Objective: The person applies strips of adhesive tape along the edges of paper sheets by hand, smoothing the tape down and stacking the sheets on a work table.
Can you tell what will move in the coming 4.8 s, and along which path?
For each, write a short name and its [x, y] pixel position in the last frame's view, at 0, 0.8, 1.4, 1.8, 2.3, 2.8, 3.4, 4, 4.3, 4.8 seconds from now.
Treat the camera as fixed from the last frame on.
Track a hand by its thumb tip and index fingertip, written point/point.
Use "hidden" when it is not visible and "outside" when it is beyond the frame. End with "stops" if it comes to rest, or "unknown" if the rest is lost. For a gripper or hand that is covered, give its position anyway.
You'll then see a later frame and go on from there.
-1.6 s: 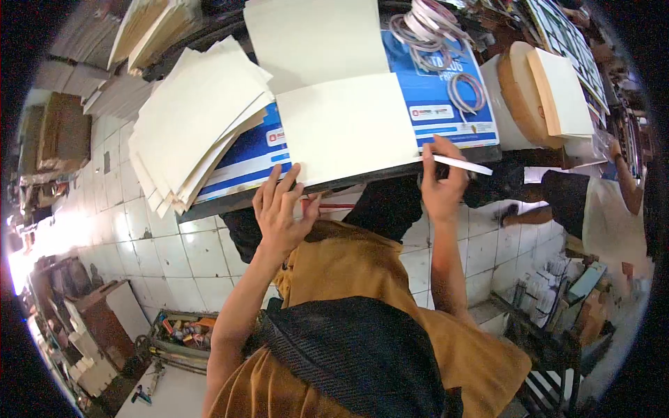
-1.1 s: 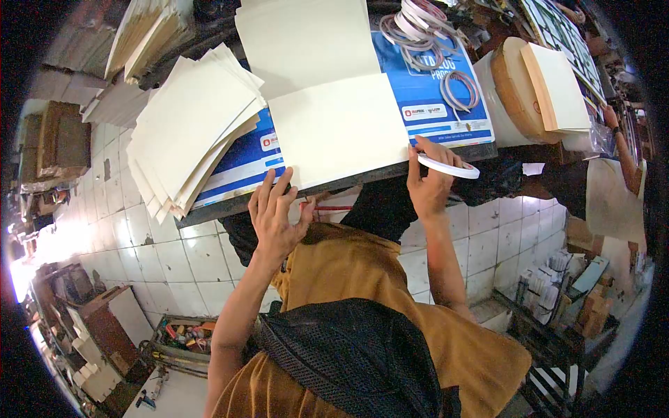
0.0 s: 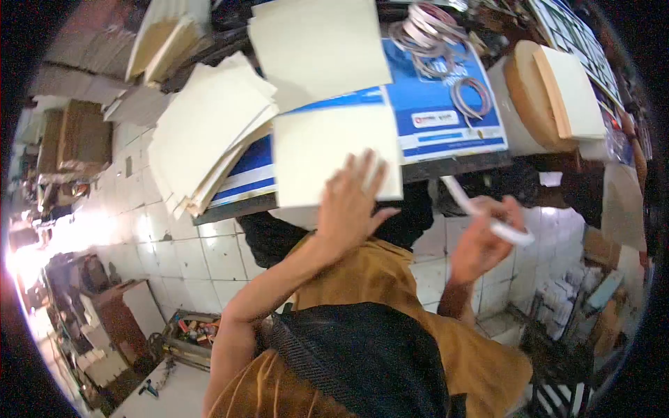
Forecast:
white tape roll: [508, 231] [496, 210] [379, 169] [355, 157] [359, 160] [429, 149] [460, 145] [430, 173] [438, 171] [515, 239]
cream paper sheet: [337, 155] [209, 127] stops
cream paper sheet: [321, 50] [325, 46] [338, 121] [333, 119] [337, 117] [336, 122] [343, 125] [326, 129] [327, 128] [347, 164]
left hand: [387, 204]/[383, 161] [347, 68]/[342, 39] [314, 203]/[284, 172] [314, 203]/[284, 175] [313, 204]/[288, 182] [315, 202]/[299, 189] [314, 203]/[299, 187] [374, 174]/[357, 134] [377, 173]/[365, 136] [360, 213]/[385, 178]
right hand: [481, 217]/[500, 199] [485, 197]/[501, 184] [336, 181]/[346, 147] [317, 172]/[318, 143] [321, 173]/[320, 141] [389, 146]/[399, 125] [424, 138]/[430, 125] [389, 174]/[399, 156] [397, 173]/[406, 155] [489, 211]/[501, 207]

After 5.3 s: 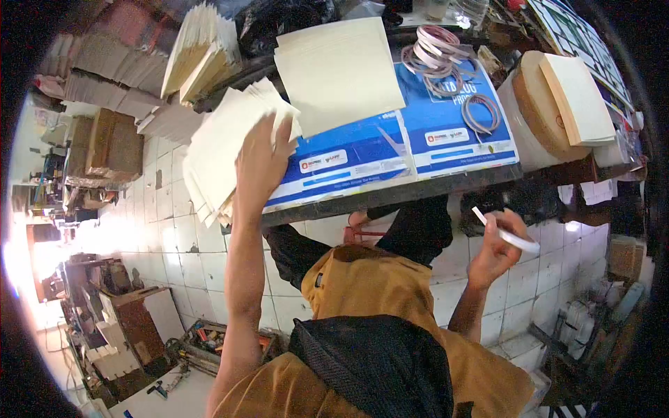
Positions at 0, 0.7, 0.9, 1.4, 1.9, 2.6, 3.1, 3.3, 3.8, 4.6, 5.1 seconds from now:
white tape roll: [517, 240] [401, 185] [358, 186] [354, 185] [456, 173] [441, 183] [463, 205] [462, 206] [523, 228] [506, 221] [426, 184]
cream paper sheet: [341, 75] [352, 143] [350, 142] [353, 143] [357, 148] [347, 144] [341, 149] [345, 157] [357, 176] [235, 149] [235, 149]
cream paper sheet: hidden [336, 72] [336, 72] [336, 72] [336, 72] [336, 72] [336, 72] [336, 72] [336, 72] [344, 79] [355, 144]
left hand: [289, 129]/[273, 114] [333, 209]/[311, 178] [314, 224]/[289, 198] [328, 231]/[311, 202] [345, 230]/[331, 200] [330, 214]/[309, 186] [384, 192]/[369, 160] unknown
right hand: [489, 220]/[504, 211] [359, 191]/[368, 157] [324, 198]/[321, 167] [325, 196]/[322, 170] [422, 167]/[431, 151] [403, 178]/[410, 165] [420, 192]/[441, 172] [422, 195]/[441, 174] [505, 206]/[530, 194] [487, 204]/[510, 185] [384, 185]/[395, 155]

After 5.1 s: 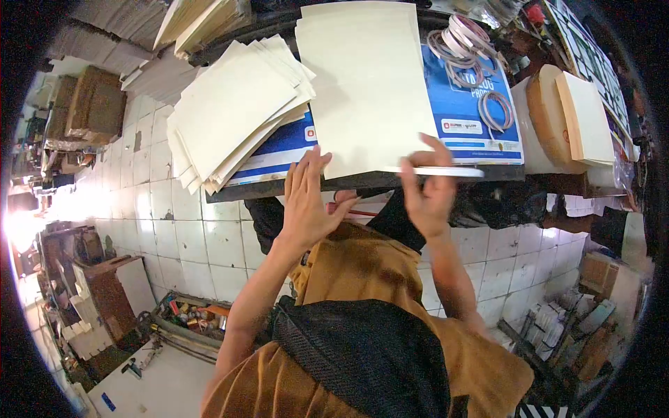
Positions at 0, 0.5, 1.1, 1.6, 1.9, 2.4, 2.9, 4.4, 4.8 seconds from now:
white tape roll: [447, 171] [395, 173] [400, 166] [473, 164] [470, 167] [441, 182] [472, 188] [486, 190] [442, 179]
cream paper sheet: [371, 117] [372, 121] [373, 121] [372, 125] [371, 126] [358, 118] [357, 121] [242, 113] [242, 113]
cream paper sheet: [359, 36] [359, 36] [359, 36] [359, 36] [359, 36] [359, 36] [359, 36] [354, 128] [358, 136]
left hand: [347, 193]/[327, 149] [346, 199]/[319, 160] [339, 203]/[325, 171] [340, 203]/[327, 174] unknown
right hand: [403, 165]/[419, 136] [356, 171]/[357, 142] [363, 169]/[364, 139] [440, 149]/[451, 132] [437, 152]/[444, 136] [403, 166]/[411, 150] [436, 174]/[450, 161] [471, 172]/[481, 157] [407, 166]/[421, 149]

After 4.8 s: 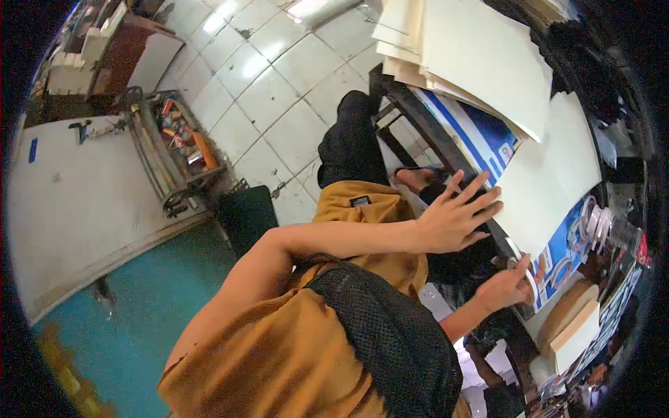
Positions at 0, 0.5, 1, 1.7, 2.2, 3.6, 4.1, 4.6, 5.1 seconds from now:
white tape roll: [531, 283] [520, 258] [518, 255] [539, 294] [537, 287] [517, 347] [523, 344] [534, 253] [531, 246]
cream paper sheet: [533, 204] [529, 202] [533, 203] [529, 203] [530, 196] [537, 76] [488, 63] stops
cream paper sheet: [570, 141] [570, 141] [570, 141] [570, 141] [570, 141] [570, 141] [552, 161] [538, 193] [543, 193]
left hand: [481, 239]/[497, 207] [466, 228]/[493, 188] [464, 226]/[486, 201] [465, 221]/[476, 203] [487, 212]/[505, 191] [560, 142]/[598, 154] [539, 190]/[555, 183] [476, 220]/[507, 186] [472, 215]/[496, 190]
right hand: [528, 254]/[539, 253] [503, 221]/[528, 220] [505, 218]/[525, 214] [536, 265]/[548, 268] [532, 258]/[543, 257] [525, 330]/[531, 334] [530, 325]/[541, 330] [514, 226]/[537, 218] [516, 219]/[539, 212]

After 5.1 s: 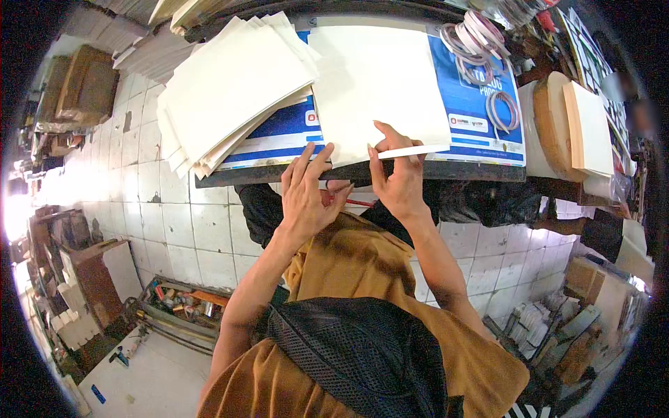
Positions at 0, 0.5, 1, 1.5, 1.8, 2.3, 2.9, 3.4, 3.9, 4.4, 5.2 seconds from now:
white tape roll: [411, 150] [451, 152] [494, 150] [477, 154] [470, 179] [494, 238] [504, 223] [408, 171] [401, 168] [404, 168] [482, 172]
cream paper sheet: [378, 96] [379, 98] [382, 100] [379, 99] [361, 106] [359, 116] [243, 53] [241, 77] stops
cream paper sheet: hidden hidden hidden hidden hidden hidden [370, 113] [386, 122] stops
left hand: [345, 187]/[327, 156] [345, 184]/[336, 169] [344, 183]/[336, 169] [346, 173]/[337, 144] [410, 161]/[408, 123] [414, 181]/[405, 128] [293, 104]/[294, 70] [331, 201]/[324, 162] [337, 198]/[334, 170] [337, 197]/[340, 178] [338, 195]/[340, 177]
right hand: [371, 151]/[375, 123] [409, 145]/[431, 122] [460, 135]/[474, 120] [442, 145]/[451, 129] [431, 165]/[448, 147] [460, 220]/[468, 207] [487, 202]/[499, 190] [361, 174]/[367, 167] [357, 170]/[359, 142] [357, 169]/[362, 141] [449, 152]/[459, 133]

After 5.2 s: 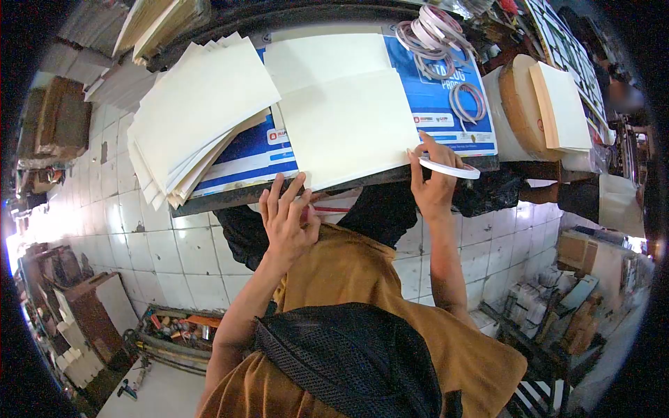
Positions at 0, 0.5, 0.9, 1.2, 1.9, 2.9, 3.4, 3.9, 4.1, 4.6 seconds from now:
white tape roll: [450, 168] [432, 188] [447, 191] [445, 229] [480, 231] [445, 199] [383, 177] [383, 176] [389, 179] [467, 167]
cream paper sheet: [349, 127] [324, 116] [324, 115] [323, 120] [367, 124] [194, 112] stops
cream paper sheet: hidden [393, 132] [393, 132] [393, 132] [393, 132] [357, 132] stops
left hand: [308, 209]/[307, 192] [361, 174]/[360, 139] [377, 171]/[358, 141] [379, 172]/[358, 140] [402, 170]/[396, 162] [328, 189]/[330, 157] [327, 210]/[303, 170] [323, 207]/[311, 185] [323, 206]/[313, 193] [320, 202]/[313, 191]
right hand: [414, 152]/[422, 133] [394, 179]/[410, 160] [410, 176]/[436, 154] [404, 206]/[422, 188] [455, 205]/[480, 192] [402, 187]/[424, 160] [335, 183]/[344, 150] [343, 180]/[345, 149] [350, 179]/[360, 147] [432, 154]/[443, 138]

